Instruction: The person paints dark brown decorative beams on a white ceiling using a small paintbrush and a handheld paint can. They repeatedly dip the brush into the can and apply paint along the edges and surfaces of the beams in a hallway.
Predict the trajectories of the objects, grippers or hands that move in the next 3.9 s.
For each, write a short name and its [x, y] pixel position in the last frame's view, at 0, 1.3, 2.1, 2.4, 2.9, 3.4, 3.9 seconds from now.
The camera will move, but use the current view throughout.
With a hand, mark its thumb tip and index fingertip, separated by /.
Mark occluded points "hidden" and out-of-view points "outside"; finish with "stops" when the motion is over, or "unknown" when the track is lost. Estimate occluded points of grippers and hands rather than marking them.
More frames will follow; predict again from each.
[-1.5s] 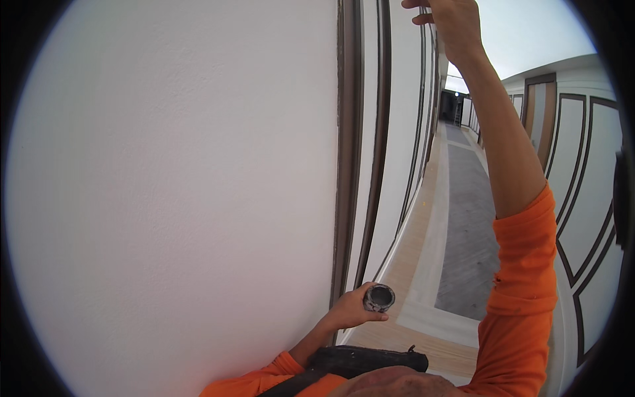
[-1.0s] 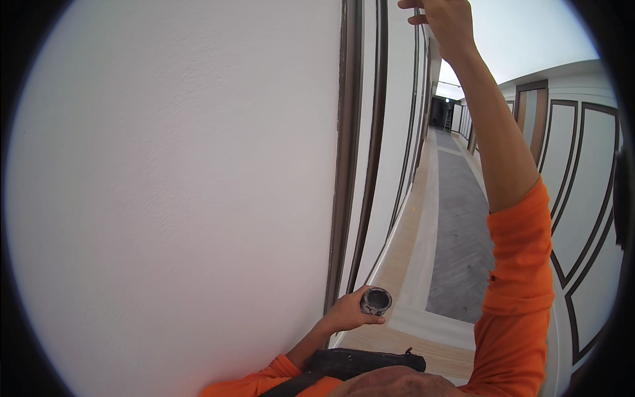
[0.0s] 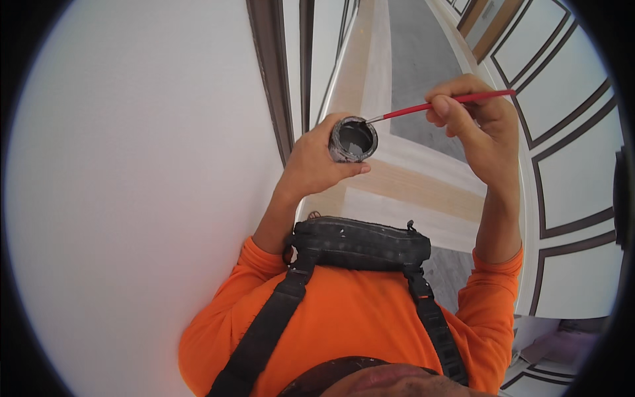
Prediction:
thin red paintbrush: [439, 104] [409, 124] [428, 103] outside hidden hidden hidden
right hand: [438, 99]/[433, 102] [432, 118]/[421, 129] [442, 105]/[436, 108] [526, 0]/outside unknown

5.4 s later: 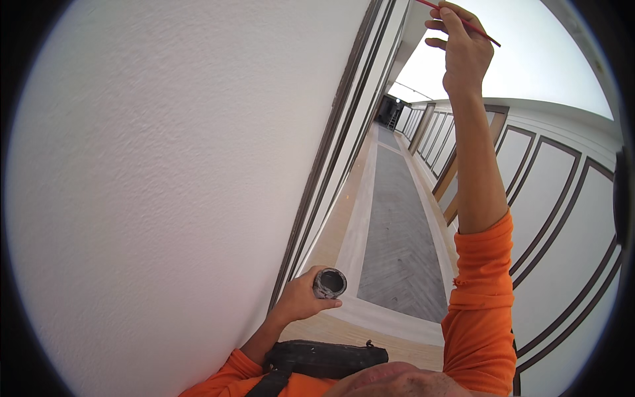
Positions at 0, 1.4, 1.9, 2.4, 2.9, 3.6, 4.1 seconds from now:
thin red paintbrush: [446, 12] outside outside outside outside outside outside
right hand: [447, 12]/[441, 9] outside outside outside outside outside outside

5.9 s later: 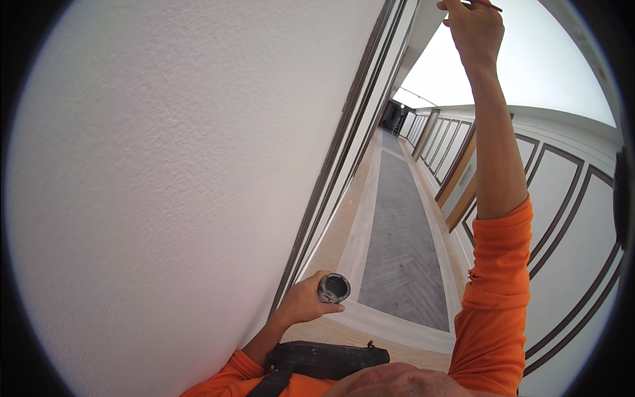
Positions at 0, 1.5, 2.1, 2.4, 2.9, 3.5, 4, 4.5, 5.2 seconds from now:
thin red paintbrush: [484, 4] [379, 268] [378, 269] [386, 268] [369, 279] [366, 275] [368, 279] [396, 251] [462, 14]
right hand: outside [370, 270]/[372, 270] [371, 268]/[373, 269] [391, 261]/[389, 265] [382, 273]/[375, 283] [379, 271]/[373, 284] [384, 276]/[376, 277] [418, 258]/[410, 251] [465, 21]/[462, 11]

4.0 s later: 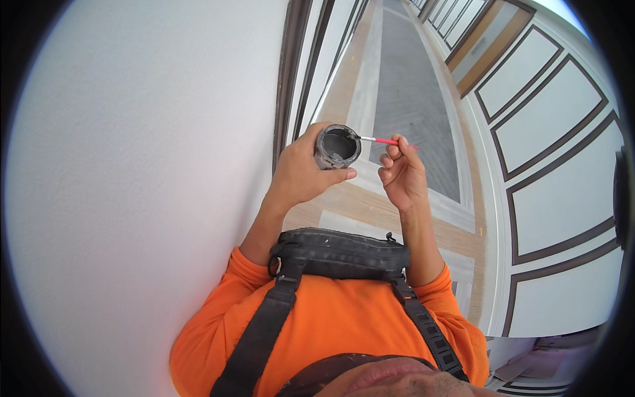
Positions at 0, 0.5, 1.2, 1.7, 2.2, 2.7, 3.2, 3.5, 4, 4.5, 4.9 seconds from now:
thin red paintbrush: [385, 141] [423, 106] hidden hidden hidden hidden hidden hidden hidden hidden hidden
right hand: [405, 138]/[395, 139] [454, 120]/[443, 108] unknown

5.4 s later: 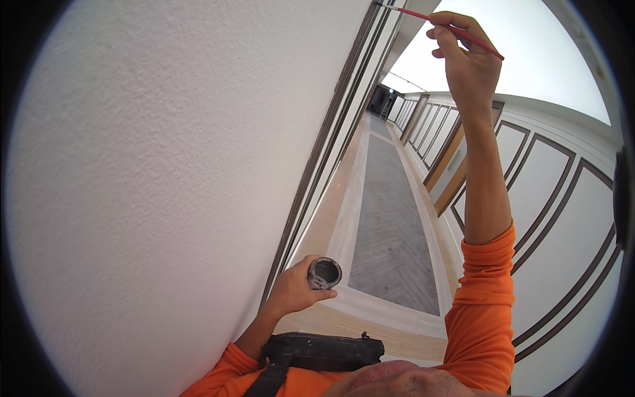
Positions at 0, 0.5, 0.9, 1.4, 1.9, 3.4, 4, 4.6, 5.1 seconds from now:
thin red paintbrush: [440, 23] [447, 15] [442, 22] [446, 18] [442, 24] [451, 1] outside outside outside
right hand: [439, 29]/[435, 19] [445, 19]/[443, 10] [439, 26]/[437, 19] [443, 21]/[441, 14] [441, 24]/[437, 16] [447, 3]/outside outside stops

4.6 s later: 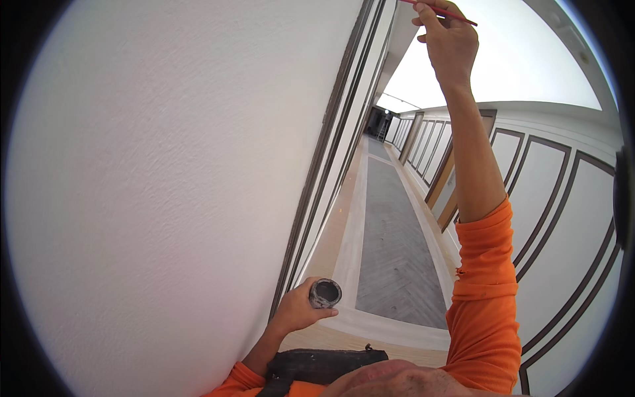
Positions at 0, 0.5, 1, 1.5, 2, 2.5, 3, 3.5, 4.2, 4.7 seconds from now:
thin red paintbrush: [429, 8] [440, 8] [429, 71] [378, 268] [369, 270] [381, 269] [365, 292] [361, 294] [375, 252] [431, 114]
right hand: [424, 6]/[423, 2] [422, 4]/[421, 1] [431, 74]/[426, 68] [380, 264]/[379, 265] [362, 271]/[363, 270] [376, 269]/[378, 268] [374, 284]/[371, 288] [370, 290]/[365, 292] [389, 256]/[384, 255] [436, 121]/[434, 112]

